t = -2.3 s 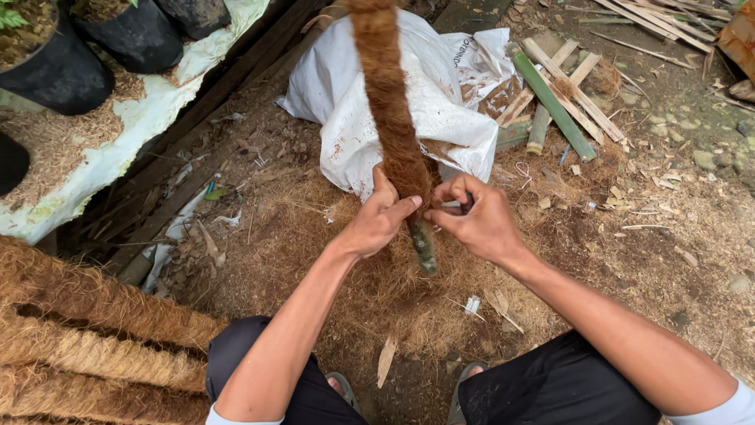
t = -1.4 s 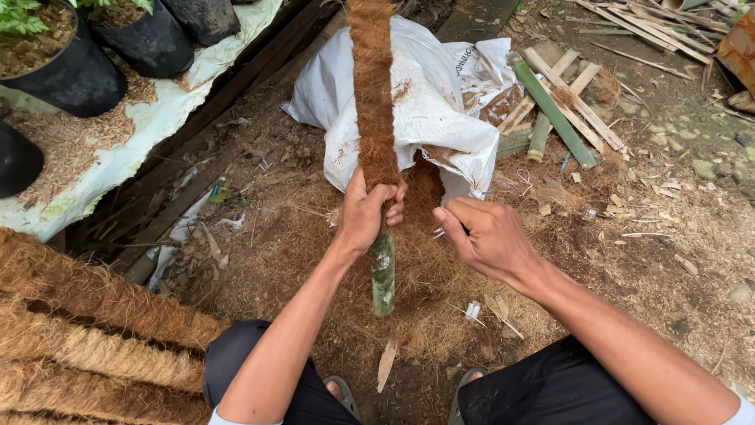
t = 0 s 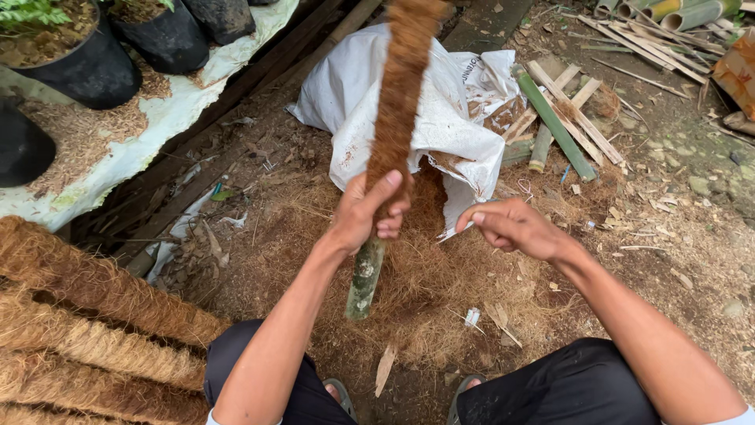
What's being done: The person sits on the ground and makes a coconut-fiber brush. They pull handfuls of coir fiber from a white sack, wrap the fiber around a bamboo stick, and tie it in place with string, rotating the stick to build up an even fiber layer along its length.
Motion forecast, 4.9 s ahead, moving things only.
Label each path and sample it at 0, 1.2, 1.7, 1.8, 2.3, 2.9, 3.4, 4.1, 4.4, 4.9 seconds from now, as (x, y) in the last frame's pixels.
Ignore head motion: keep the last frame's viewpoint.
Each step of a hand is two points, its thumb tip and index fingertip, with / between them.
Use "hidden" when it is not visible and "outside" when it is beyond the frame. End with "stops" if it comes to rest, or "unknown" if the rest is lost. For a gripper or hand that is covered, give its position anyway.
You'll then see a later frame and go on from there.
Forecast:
coir-wrapped bamboo stick: (392, 142) (461, 176) (472, 277) (460, 263) (436, 169) (461, 278) (435, 163) (469, 179) (491, 223) (497, 206)
dark thread spool with teal core: hidden (496, 217) (464, 216) (443, 223) (487, 222) (458, 223) (466, 251) (485, 215) hidden hidden
left hand: (409, 184)/(414, 201) (454, 253)/(439, 248) (455, 296)/(448, 284) (452, 277)/(442, 271) (444, 231)/(433, 234) (435, 286)/(437, 276) (447, 243)/(438, 200) (457, 268)/(462, 235) (448, 296)/(464, 250) (457, 268)/(458, 270)
right hand: (476, 217)/(459, 232) (491, 232)/(488, 240) (467, 244)/(476, 235) (441, 246)/(450, 241) (462, 237)/(487, 249) (457, 251)/(478, 249) (432, 246)/(456, 256) (457, 244)/(471, 237) (462, 277)/(466, 269) (472, 260)/(463, 244)

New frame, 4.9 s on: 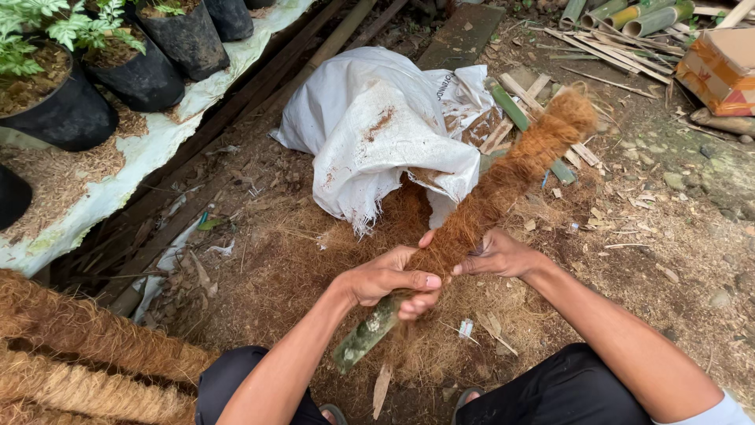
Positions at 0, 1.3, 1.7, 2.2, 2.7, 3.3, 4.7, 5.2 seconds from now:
coir-wrapped bamboo stick: (474, 218) (444, 210) (404, 168) (456, 197) (431, 276) (420, 178) (412, 167) (519, 275)
dark thread spool with teal core: hidden (412, 276) (472, 240) (444, 249) (419, 257) (445, 242) (459, 227) (474, 229)
left hand: (437, 282)/(440, 284) (417, 251)/(423, 249) (425, 239)/(417, 216) (436, 292)/(440, 266) (424, 307)/(428, 293) (417, 237)/(410, 210) (410, 224)/(418, 223) (437, 311)/(448, 288)
right hand: (456, 273)/(447, 257) (412, 261)/(421, 265) (442, 241)/(457, 246) (439, 241)/(443, 232) (416, 271)/(424, 265) (426, 248)/(435, 247) (437, 228)/(444, 227) (463, 261)/(473, 241)

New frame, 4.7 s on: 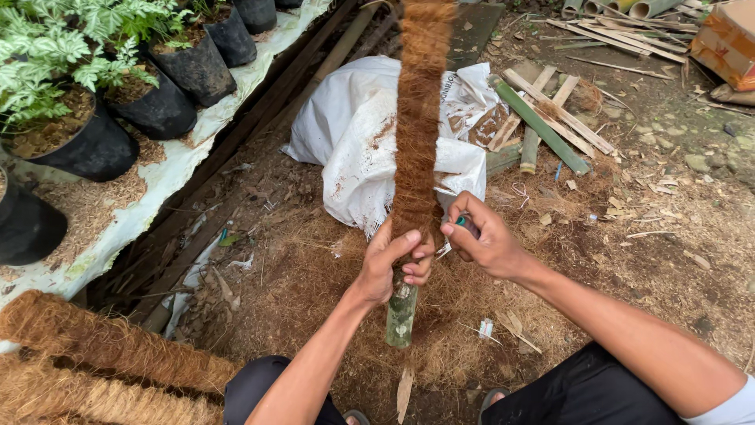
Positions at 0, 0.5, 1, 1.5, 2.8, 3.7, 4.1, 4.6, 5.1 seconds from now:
coir-wrapped bamboo stick: (415, 171) (531, 271) (544, 292) (490, 222) (474, 185) (565, 131) (542, 129) (536, 137) (554, 133)
dark thread spool with teal core: (467, 227) (482, 228) (488, 232) (413, 263) (491, 230) (544, 192) (531, 196) (526, 198) (542, 191)
left hand: (417, 228)/(425, 226) (449, 312)/(460, 288) (469, 332)/(467, 297) (452, 286)/(453, 282) (416, 235)/(428, 232) (402, 197)/(400, 189) (398, 187)/(391, 172) (398, 205)/(398, 198) (381, 205)/(393, 192)
right hand: (445, 229)/(453, 228) (474, 261)/(483, 240) (483, 269)/(496, 254) (423, 269)/(429, 267) (464, 229)/(467, 237) (529, 183)/(538, 205) (521, 187)/(527, 202) (513, 188)/(522, 208) (525, 179)/(539, 199)

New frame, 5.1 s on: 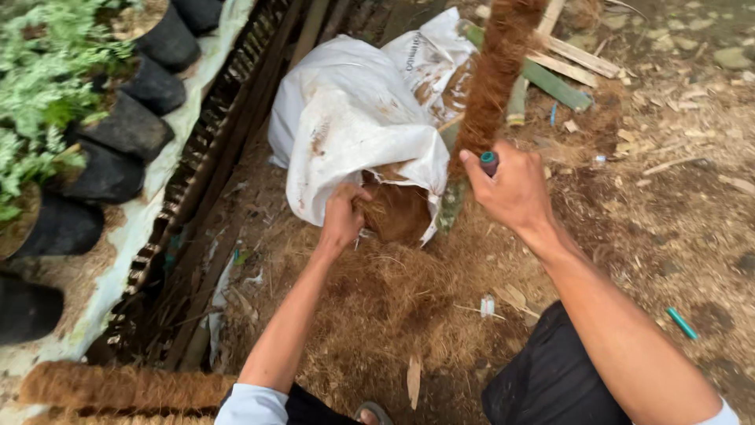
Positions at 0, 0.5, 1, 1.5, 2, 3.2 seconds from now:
coir-wrapped bamboo stick: (487, 94) (481, 97) (463, 120) (404, 168) (424, 137) (452, 142)
dark thread spool with teal core: (488, 163) (484, 164) (477, 173) (432, 210) (443, 189) (477, 168)
handful of brown coir fiber: (383, 203) (370, 202) (356, 198) (339, 218) (327, 222) (280, 216)
left hand: (352, 202)/(362, 186) (348, 200)/(326, 177) (335, 182)/(322, 172) (352, 210)/(338, 200) (323, 214)/(307, 201) (293, 225)/(239, 216)
right hand: (466, 155)/(489, 171) (462, 159)/(484, 181) (447, 179)/(474, 196) (410, 222)/(435, 230) (419, 202)/(447, 209) (451, 174)/(478, 187)

